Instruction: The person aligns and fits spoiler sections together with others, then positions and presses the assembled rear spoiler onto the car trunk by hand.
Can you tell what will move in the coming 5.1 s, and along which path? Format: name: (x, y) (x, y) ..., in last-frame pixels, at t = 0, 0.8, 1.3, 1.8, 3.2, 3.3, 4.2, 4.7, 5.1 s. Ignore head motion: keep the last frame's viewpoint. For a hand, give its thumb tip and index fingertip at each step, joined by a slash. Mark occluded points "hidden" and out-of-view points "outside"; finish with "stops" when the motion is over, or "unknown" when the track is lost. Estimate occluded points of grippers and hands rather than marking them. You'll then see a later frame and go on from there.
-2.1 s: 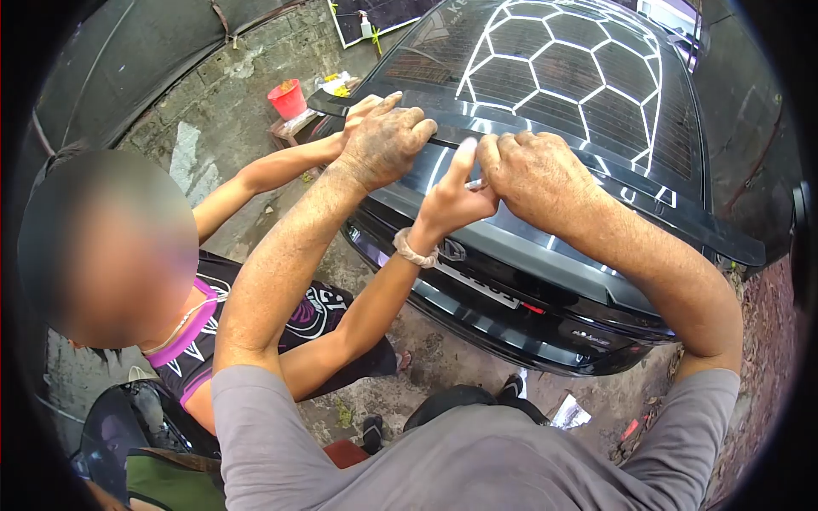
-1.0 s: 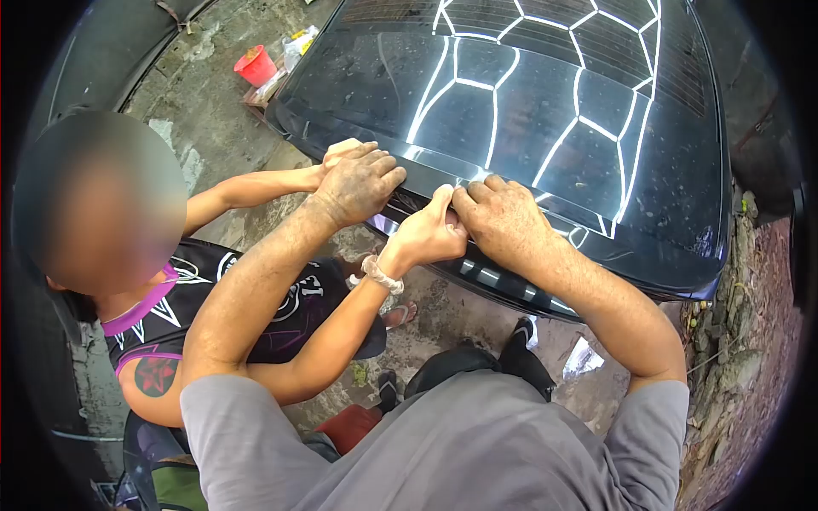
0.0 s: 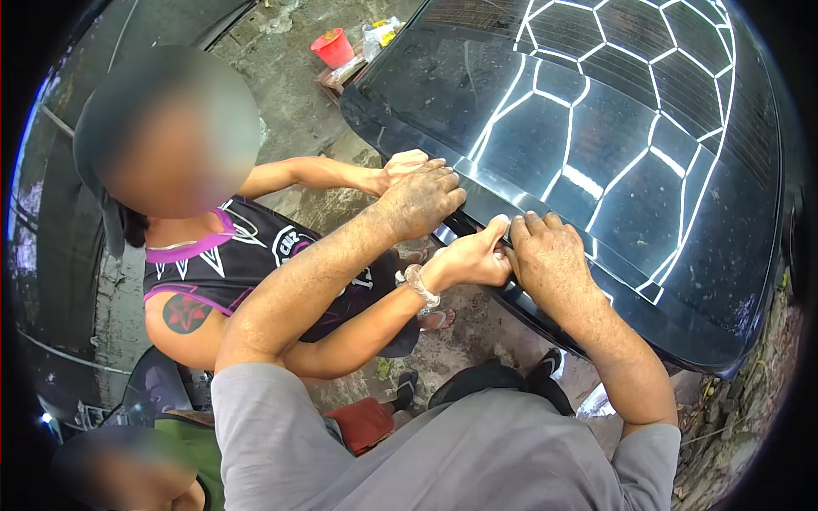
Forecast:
glossy black rear spoiler: (473, 194) (518, 262) (511, 242) (556, 277) (535, 291) (538, 293) (654, 378) (651, 368) (654, 364)
left hand: (445, 211)/(452, 198) (444, 243)/(460, 222) (439, 240)/(454, 218) (467, 252)/(478, 229) (494, 315)/(504, 298) (492, 314)/(505, 297) (603, 373)/(631, 354) (601, 377)/(627, 356) (609, 380)/(636, 365)
right hand: (519, 251)/(522, 227) (477, 284)/(484, 274) (504, 298)/(508, 290) (663, 398)/(692, 358) (663, 419)/(681, 386) (663, 420)/(683, 387) (701, 412)/(721, 402) (699, 413)/(719, 402) (687, 423)/(710, 410)

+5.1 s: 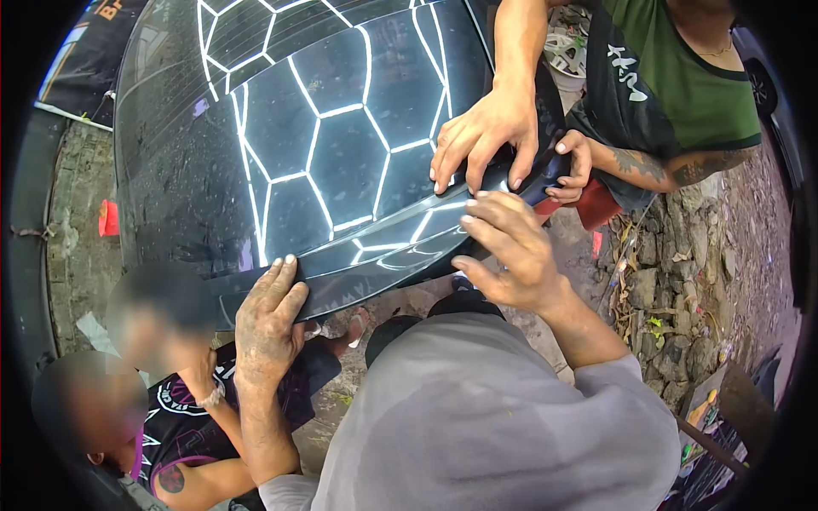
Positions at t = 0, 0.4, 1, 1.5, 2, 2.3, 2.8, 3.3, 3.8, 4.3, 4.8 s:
glossy black rear spoiler: (249, 294) (257, 290) (217, 269) (220, 237) (198, 242) (212, 248) (209, 265) (211, 291) (209, 313) (211, 325) (212, 351)
left hand: (296, 315)/(297, 284) (300, 309)/(309, 275) (298, 282)/(296, 261) (279, 332)/(263, 341) (305, 360)/(302, 358) (192, 316)/(193, 316) (197, 317)/(201, 317) (217, 348)/(212, 342) (371, 382)/(366, 381) (369, 356)/(361, 351) (375, 377)/(368, 373)
right hand: (461, 262)/(468, 223) (468, 243)/(471, 210) (486, 199)/(477, 176) (490, 157)/(488, 135) (477, 174)/(474, 155) (484, 190)/(478, 172) (487, 226)/(480, 200) (446, 277)/(437, 245) (463, 264)/(467, 225) (472, 275)/(481, 231) (503, 402)/(491, 372)

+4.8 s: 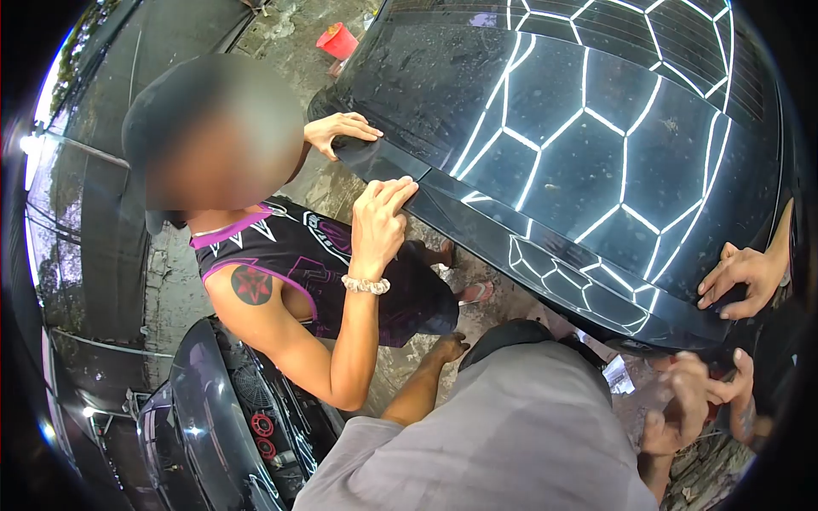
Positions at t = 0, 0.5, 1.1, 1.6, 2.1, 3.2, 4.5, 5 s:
glossy black rear spoiler: (424, 181) (424, 181) (424, 181) (424, 181) (424, 181) (424, 181) (377, 197) (365, 195)
left hand: (468, 346)/(463, 338) (460, 344)/(457, 336) (445, 328)/(452, 320) (380, 209)/(406, 180) (358, 195)/(397, 171) (350, 191)/(373, 184) (341, 251)/(358, 265) (337, 262)/(350, 274)
right hand: (648, 415)/(674, 379) (642, 392)/(643, 366) (583, 453)/(584, 417) (580, 459)/(589, 423) (585, 463)/(594, 426) (655, 509)/(677, 443) (351, 296)/(382, 252) (343, 307)/(366, 254)

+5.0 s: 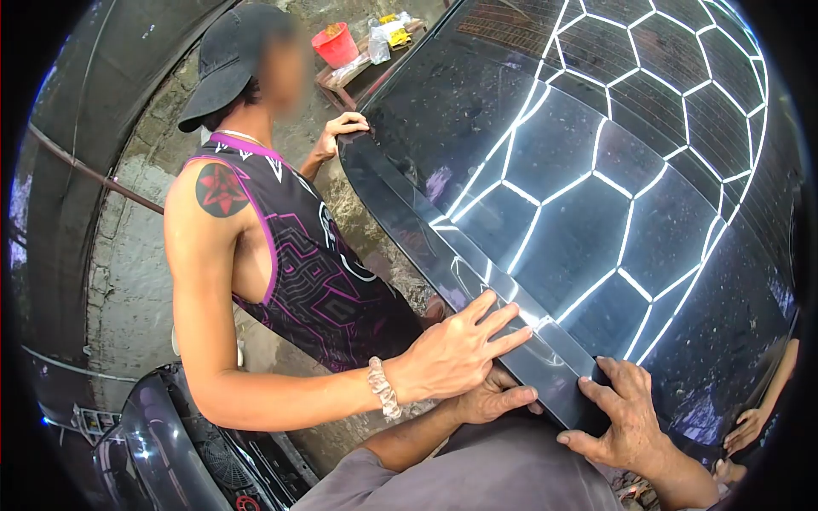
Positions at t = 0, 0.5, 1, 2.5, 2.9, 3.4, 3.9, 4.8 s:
glossy black rear spoiler: (483, 284) (481, 294) (508, 267) (598, 191) (592, 167) (581, 155) (573, 148) (561, 143)
left hand: (532, 395)/(538, 402) (509, 369)/(523, 361) (566, 353)/(577, 324) (604, 174)/(612, 159) (596, 151)/(602, 138) (592, 143)/(598, 139) (592, 149)/(597, 135) (576, 149)/(587, 131)
right hand: (562, 443)/(589, 385) (570, 446)/(596, 380) (600, 410)/(620, 344) (653, 210)/(646, 171) (642, 177)/(638, 151) (720, 280)/(722, 236) (608, 453)/(609, 453) (620, 439)/(617, 442)

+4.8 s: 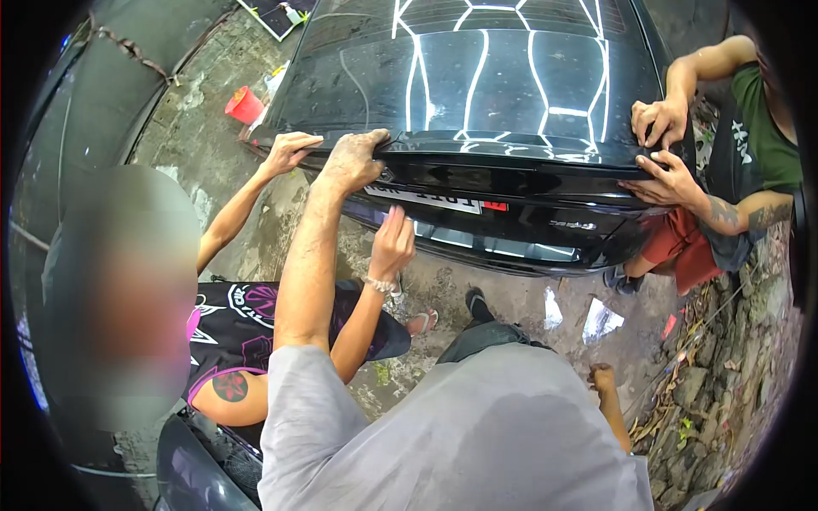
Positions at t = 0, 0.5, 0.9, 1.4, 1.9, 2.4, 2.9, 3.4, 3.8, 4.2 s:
left hand: (377, 161)/(386, 135) (380, 163)/(379, 145) (371, 163)/(373, 143) (352, 176)/(351, 143) (490, 316)/(493, 295) (458, 320)/(452, 316) (383, 157)/(383, 157) (446, 320)/(441, 319) (446, 336)/(438, 333) (447, 346)/(441, 342)
right hand: (590, 365)/(589, 368) (594, 358)/(594, 360) (592, 359)/(593, 360) (587, 361)/(587, 360) (580, 349)/(582, 353) (577, 348)/(580, 350) (578, 351)/(580, 356) stops

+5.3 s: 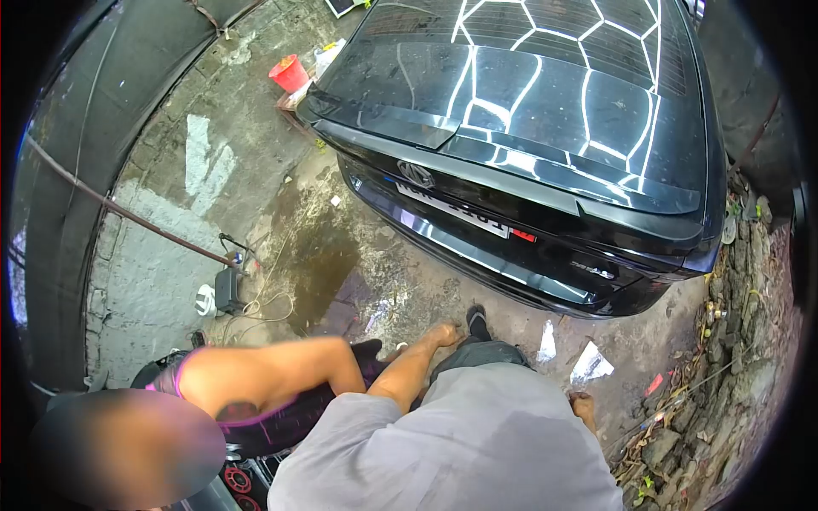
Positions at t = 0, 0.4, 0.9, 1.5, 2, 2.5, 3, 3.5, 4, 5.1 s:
glossy black rear spoiler: (449, 138) (449, 138) (449, 138) (449, 138) (454, 142) (462, 141) (469, 110) (464, 115) stops
left hand: (465, 334)/(459, 327) (460, 336)/(452, 330) (455, 300)/(448, 281) (403, 157)/(382, 139) (384, 149)/(372, 123) (393, 144)/(394, 115) (407, 118)/(404, 91) (500, 215)/(519, 182) (625, 258)/(637, 227) (663, 263)/(649, 220)
right hand: (570, 392)/(569, 395) (578, 395)/(577, 396) (590, 379)/(589, 384) (701, 309)/(712, 300) (572, 203)/(587, 155) (535, 176)/(547, 136) (551, 147)/(560, 115) (639, 225)/(651, 213) (684, 252)/(697, 225) (688, 250)/(693, 222)

